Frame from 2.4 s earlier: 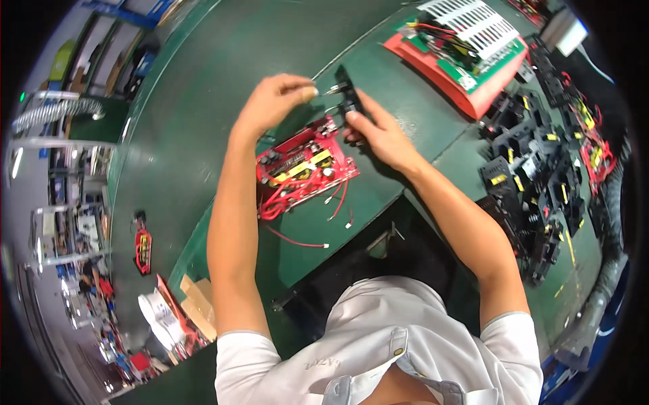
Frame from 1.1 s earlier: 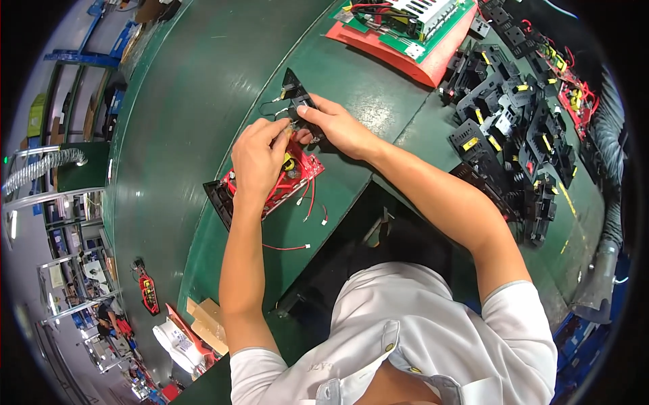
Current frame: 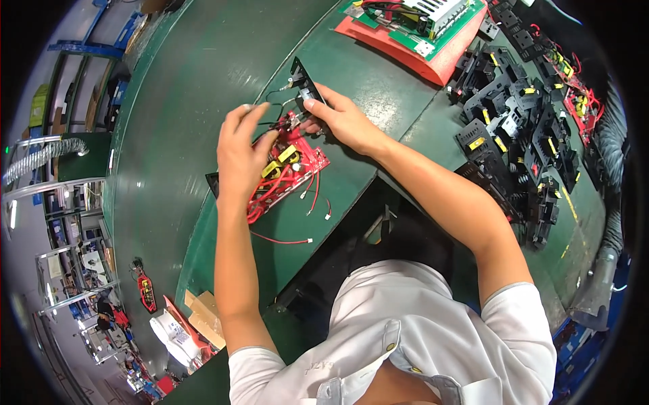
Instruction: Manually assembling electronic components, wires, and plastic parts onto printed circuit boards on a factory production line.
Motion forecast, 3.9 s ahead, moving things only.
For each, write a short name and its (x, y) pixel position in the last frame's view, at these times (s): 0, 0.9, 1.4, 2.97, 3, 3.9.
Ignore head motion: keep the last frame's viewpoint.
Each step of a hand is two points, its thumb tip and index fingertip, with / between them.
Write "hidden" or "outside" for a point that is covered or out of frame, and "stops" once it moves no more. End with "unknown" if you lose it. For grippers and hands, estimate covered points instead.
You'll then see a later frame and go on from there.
black plastic socket panel: (306, 89) (306, 89) (309, 88) (309, 98) (308, 99) (314, 101)
left hand: (272, 130)/(268, 108) (281, 89)/(276, 81) (273, 89)/(280, 83) (277, 97)/(279, 87) (278, 95)/(280, 86) (194, 140)/(185, 112)
right hand: (306, 98)/(299, 84) (304, 105)/(305, 72) (306, 107)/(307, 75) (307, 115)/(302, 72) (305, 115)/(300, 73) (349, 185)/(320, 179)

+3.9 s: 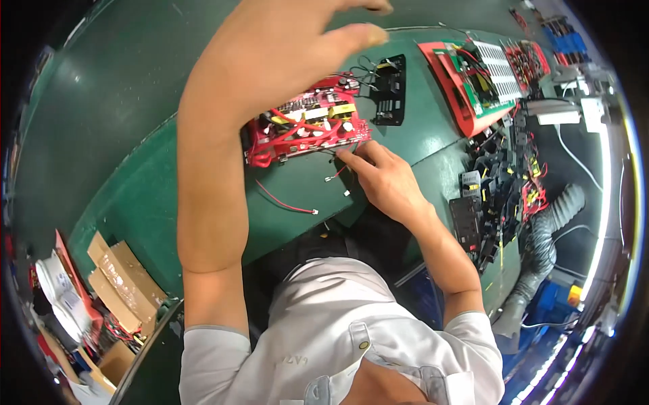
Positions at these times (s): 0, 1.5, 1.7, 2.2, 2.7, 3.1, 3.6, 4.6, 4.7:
left hand: (378, 29)/outside (385, 122)/(394, 101) (385, 99)/(399, 81) (354, 97)/(373, 93) (375, 126)/(380, 115) (391, 137)/(394, 124) (386, 133)/(394, 128) (386, 124)/(388, 116) (382, 123)/(387, 116)
right hand: (366, 171)/(345, 153) (401, 123)/(399, 117) (385, 140)/(394, 123) (351, 156)/(344, 142) (398, 133)/(391, 121) (408, 141)/(394, 131) (396, 142)/(391, 144) (398, 125)/(392, 128) (395, 127)/(388, 130)

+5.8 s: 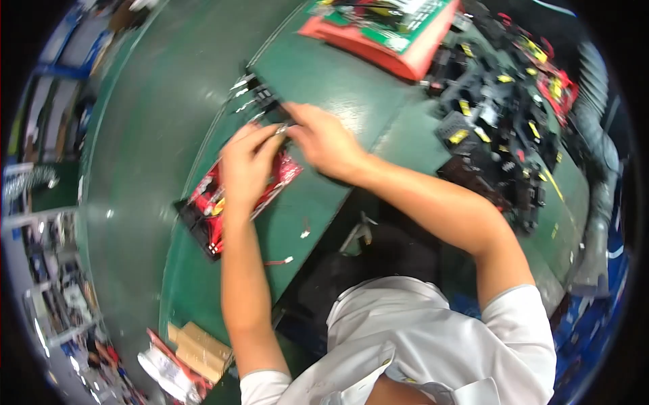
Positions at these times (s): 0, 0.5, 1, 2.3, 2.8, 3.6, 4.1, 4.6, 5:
black plastic socket panel: (266, 99) (258, 101) (267, 97) (274, 99) (274, 99) (274, 99) (274, 99) (286, 105) (273, 103)
left hand: (274, 139)/(273, 129) (272, 141)/(272, 128) (276, 139)/(275, 128) (298, 139)/(293, 102) (297, 142)/(293, 130) (283, 141)/(278, 130) (281, 146)/(277, 133) (272, 138)/(270, 129) (276, 144)/(272, 134)
right hand: (288, 131)/(281, 107) (289, 130)/(280, 107) (291, 127)/(282, 103) (308, 132)/(307, 124) (308, 127)/(310, 130) (285, 129)/(290, 137) (288, 133)/(293, 139) (299, 140)/(298, 114) (299, 138)/(289, 111)

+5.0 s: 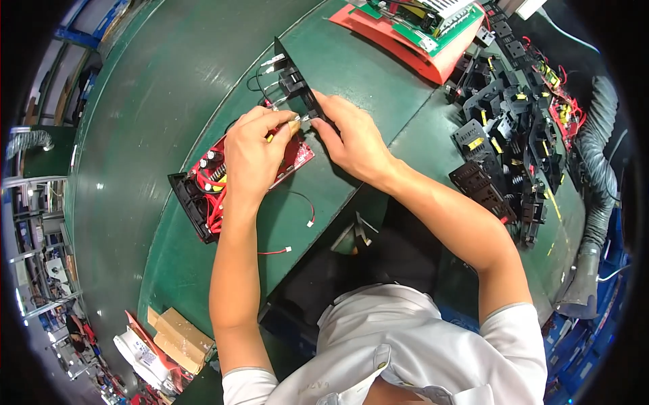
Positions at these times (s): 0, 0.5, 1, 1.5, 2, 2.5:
black plastic socket panel: (295, 83) (292, 83) (294, 80) (291, 96) (283, 98) (283, 98)
left hand: (292, 125)/(289, 115) (293, 129)/(291, 118) (297, 126)/(294, 116) (303, 138)/(302, 131) (42, 290)/(38, 202) (60, 353)/(35, 264)
right hand: (317, 123)/(310, 93) (315, 123)/(309, 92) (317, 122)/(309, 89) (321, 139)/(313, 106) (453, 87)/(407, 7) unknown

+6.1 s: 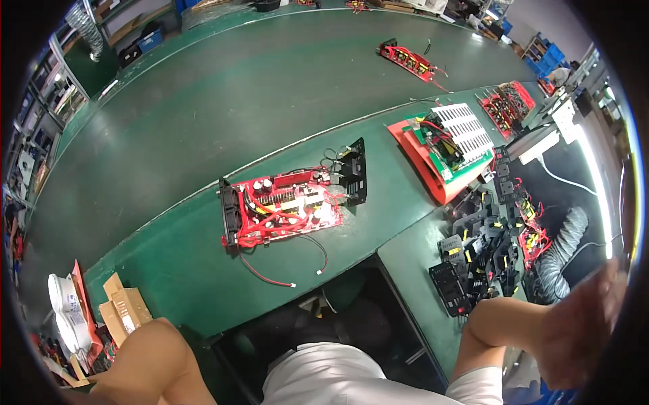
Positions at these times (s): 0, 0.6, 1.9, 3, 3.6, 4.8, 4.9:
red circuit board with wires: (282, 208) (282, 208) (282, 208) (277, 208) (300, 203) (213, 132) (191, 136)
black plastic socket panel: (355, 172) (355, 172) (355, 172) (355, 172) (355, 172) (270, 109) (239, 90)
left hand: (178, 261)/(160, 173) (193, 277)/(174, 202) (312, 312)/(317, 288) (236, 222)/(215, 179) (263, 222)/(234, 175) (175, 142)/(174, 134) (160, 142)/(155, 134)

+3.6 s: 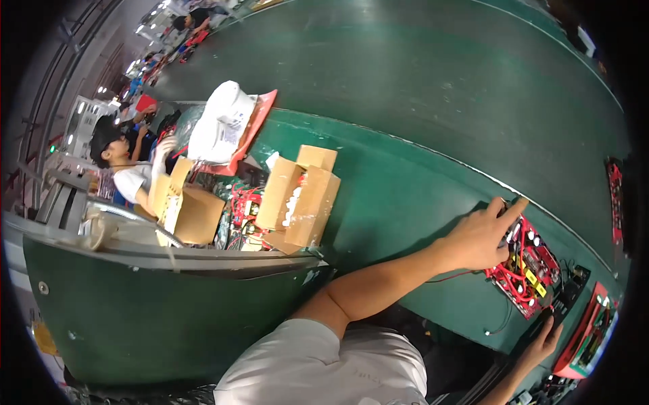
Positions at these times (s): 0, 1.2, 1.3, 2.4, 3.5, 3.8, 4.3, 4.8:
red circuit board with wires: (525, 265) (507, 120) (483, 99) (431, 86) stops
black plastic socket panel: (571, 291) (559, 159) (549, 112) hidden (513, 106) stops
red circuit board with wires: (615, 200) (615, 200) (615, 200) (583, 196) (493, 235) stops
black plastic socket panel: hidden hidden hidden hidden outside hidden (545, 354) (566, 318)
short black jumper wire: hidden hidden hidden hidden hidden hidden (585, 287) (576, 258)
left hand: (499, 251)/(518, 194) (474, 93)/(475, 84) (456, 76)/(453, 63) (569, 138)/(563, 130) (564, 337)/(583, 328) (534, 377)/(563, 355) (561, 325)/(566, 332) (558, 285)/(567, 284)
right hand: (551, 319)/(553, 312) (544, 300)/(557, 291) stops

